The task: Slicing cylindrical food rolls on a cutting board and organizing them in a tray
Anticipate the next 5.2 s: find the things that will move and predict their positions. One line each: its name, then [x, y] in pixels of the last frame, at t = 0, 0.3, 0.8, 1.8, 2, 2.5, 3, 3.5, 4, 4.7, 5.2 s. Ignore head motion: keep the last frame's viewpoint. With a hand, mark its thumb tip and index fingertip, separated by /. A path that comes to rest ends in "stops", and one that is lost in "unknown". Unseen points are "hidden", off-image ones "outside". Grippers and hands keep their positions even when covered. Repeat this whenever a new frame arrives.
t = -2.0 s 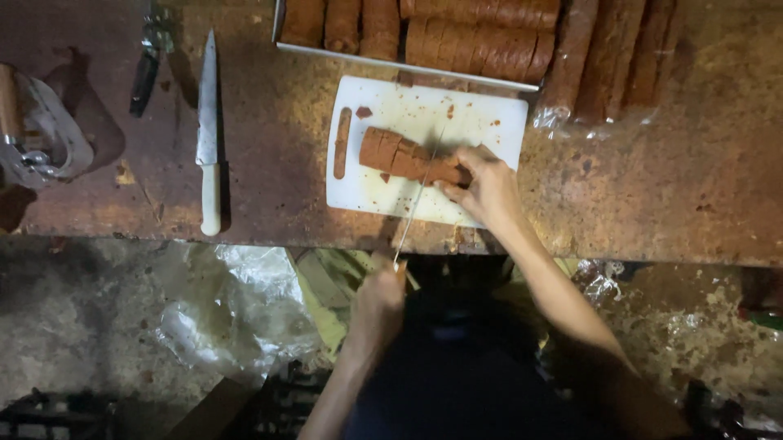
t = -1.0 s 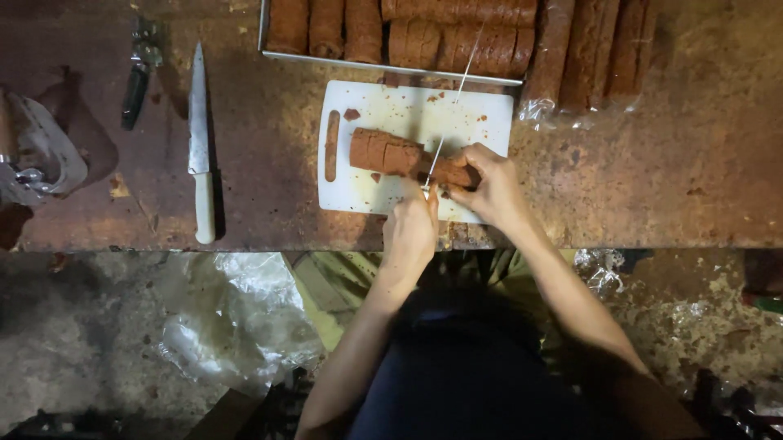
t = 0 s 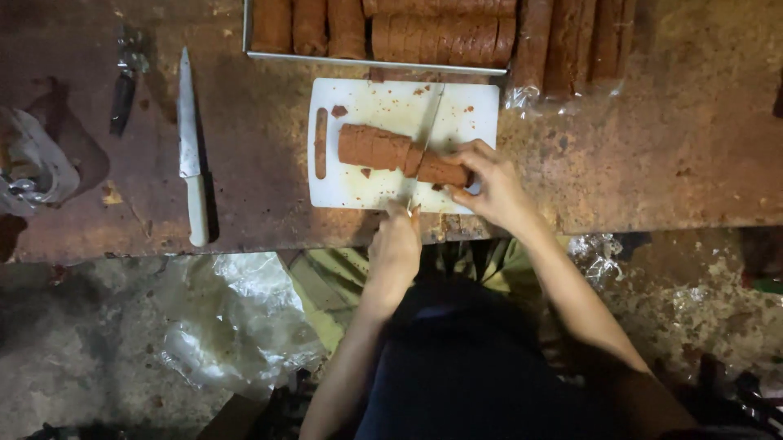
white-handled kitchen knife: [420, 163] [415, 193] [445, 139] [438, 168] [456, 152] [445, 175] [450, 180] [307, 178] [270, 158] stops
brown food roll: [405, 155] [407, 161] [402, 156] [406, 153] [408, 157] [403, 154] [408, 154] [407, 155] [405, 157] outside outside
left hand: [415, 214]/[403, 219] [409, 242]/[394, 249] [443, 179]/[427, 188] [434, 211]/[418, 216] [445, 206]/[427, 206] [439, 222]/[424, 223] [439, 219]/[422, 219] [332, 201]/[303, 201] [395, 181]/[369, 115] outside unknown
right hand: [447, 193]/[448, 165] [451, 185]/[461, 163] [451, 188]/[459, 166] [464, 194]/[465, 165] [461, 191]/[472, 161] [461, 185]/[470, 167] [470, 184]/[480, 170] [458, 191]/[460, 143] [433, 184]/[429, 143] outside outside

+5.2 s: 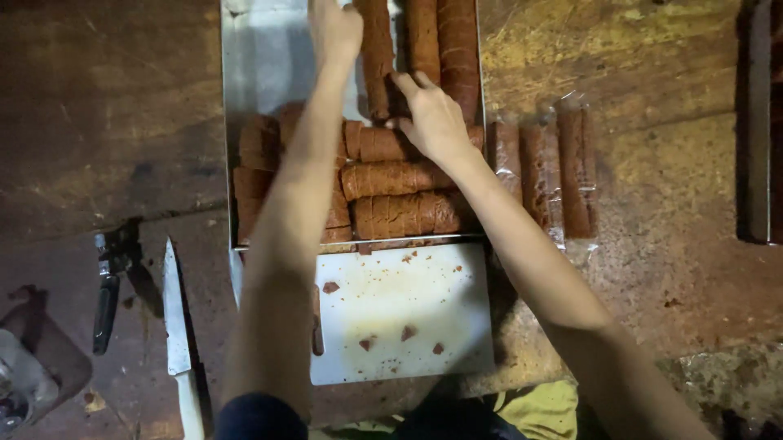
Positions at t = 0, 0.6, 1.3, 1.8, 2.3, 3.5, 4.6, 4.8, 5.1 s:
white-handled kitchen knife: [236, 275] [236, 275] [236, 275] [236, 275] [236, 275] [261, 344] [354, 404] [359, 344] [361, 328]
brown food roll: [376, 55] [396, 60] [396, 60] [396, 60] hidden hidden hidden hidden hidden
brown food roll: [577, 171] [577, 171] [606, 180] [438, 313] [415, 298] [407, 312] [410, 318] [407, 316] [408, 304]
clear plastic wrapper: [577, 174] [577, 174] [606, 180] [421, 352] [181, 433] outside stops
right hand: [394, 125]/[397, 77] [569, 171]/[603, 125] [574, 231]/[588, 193] [422, 370]/[425, 297] [423, 354]/[402, 295] [383, 359]/[370, 320] [381, 356]/[378, 328] [393, 361]/[386, 331] [397, 345]/[395, 313]

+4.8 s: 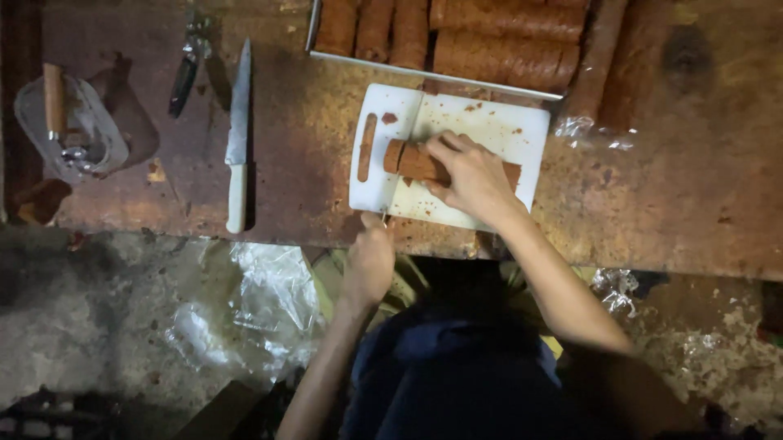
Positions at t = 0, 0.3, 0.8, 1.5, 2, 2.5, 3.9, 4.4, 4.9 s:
white-handled kitchen knife: [396, 181] [408, 154] [408, 195] [445, 142] [426, 197] [431, 195] [471, 160] [468, 176] [448, 223]
left hand: [394, 229]/[378, 232] [410, 200]/[395, 204] [403, 245]/[384, 249] [443, 187]/[425, 190] [415, 244]/[398, 244] [428, 247]/[408, 240] [460, 207]/[453, 202] [446, 225]/[440, 213] [425, 282]/[413, 265]
right hand: [429, 192]/[430, 160] [433, 188]/[440, 154] [434, 183]/[440, 157] [452, 187]/[458, 160] [449, 184]/[457, 159] [465, 192]/[473, 157] [475, 201]/[485, 163] [477, 202]/[488, 166] [486, 204]/[494, 164]

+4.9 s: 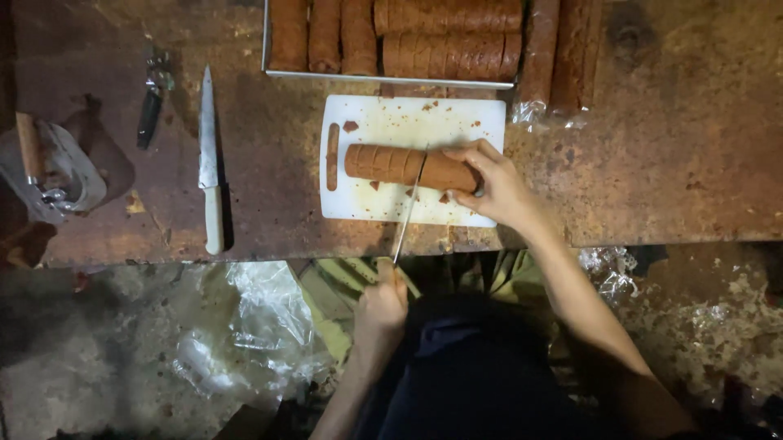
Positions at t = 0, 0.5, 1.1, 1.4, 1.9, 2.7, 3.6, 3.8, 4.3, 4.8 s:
white-handled kitchen knife: [407, 218] [439, 145] [414, 220] [445, 167] [441, 189] [468, 148] [396, 199] [288, 194] [288, 176] [288, 176]
brown food roll: [412, 167] [407, 166] [403, 169] [406, 170] [404, 170] [405, 168] [403, 169] [397, 167] [373, 103] outside
left hand: [401, 280]/[389, 264] [434, 197]/[425, 197] [403, 271]/[395, 264] [439, 221]/[428, 218] [437, 233]/[422, 215] [457, 199]/[450, 202] [392, 249]/[373, 243] [309, 221]/[275, 217] [367, 145]/[362, 101] outside
right hand: [448, 195]/[448, 155] [449, 197]/[453, 169] [451, 204]/[458, 168] [460, 199]/[468, 166] [456, 204]/[465, 176] [467, 199]/[474, 169] [473, 201]/[479, 164] [453, 209]/[456, 164] [427, 150]/[424, 105] outside

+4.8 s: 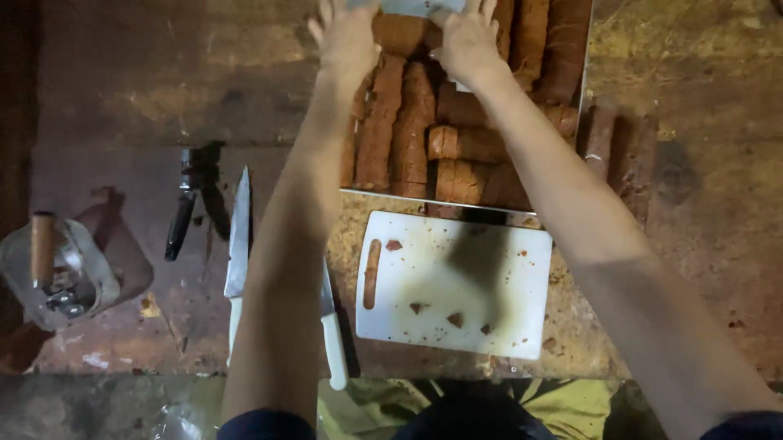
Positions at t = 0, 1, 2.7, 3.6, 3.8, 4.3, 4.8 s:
white-handled kitchen knife: [328, 299] [328, 299] [328, 299] [345, 314] [399, 292] [406, 292] [398, 340]
brown food roll: [404, 34] [406, 87] hidden hidden hidden hidden hidden
brown food roll: [634, 165] [634, 193] [457, 290] [457, 297] [458, 289] stops
clear plastic wrapper: [634, 169] [631, 210] outside outside stops
left hand: [368, 47]/[373, 5] [442, 319]/[444, 302] outside [372, 360]/[339, 341] [404, 351]/[395, 344] [405, 343]/[402, 334] [403, 394]/[387, 377]
right hand: [429, 50]/[434, 13] [606, 233]/[625, 225] [465, 340]/[450, 282] [442, 337]/[427, 291] [430, 324]/[422, 283] [426, 313]/[430, 281] [442, 328]/[441, 286]

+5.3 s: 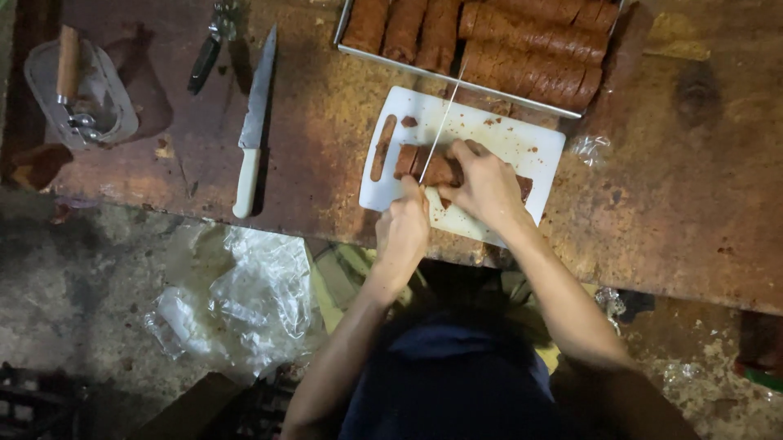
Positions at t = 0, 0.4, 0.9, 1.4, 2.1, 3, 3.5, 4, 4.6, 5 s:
white-handled kitchen knife: [434, 147] [407, 220] [455, 145] [418, 226] [472, 147] [476, 174] [459, 203] [471, 207] [473, 208] [479, 214]
left hand: [425, 198]/[413, 193] [397, 278]/[388, 268] [444, 197]/[434, 197] [406, 283]/[399, 275] [456, 198]/[448, 200] [461, 223]/[452, 224] [439, 258]/[430, 253] [458, 253]/[449, 246] [450, 260]/[444, 263] [456, 264]/[444, 262]
right hand: [437, 199]/[450, 167] [446, 198]/[454, 161] [457, 202]/[467, 174] [459, 201]/[468, 165] [468, 204]/[482, 172] [485, 213]/[498, 177] [483, 209]/[495, 177] [497, 222]/[509, 185] [499, 219]/[511, 190] [507, 225]/[517, 186]

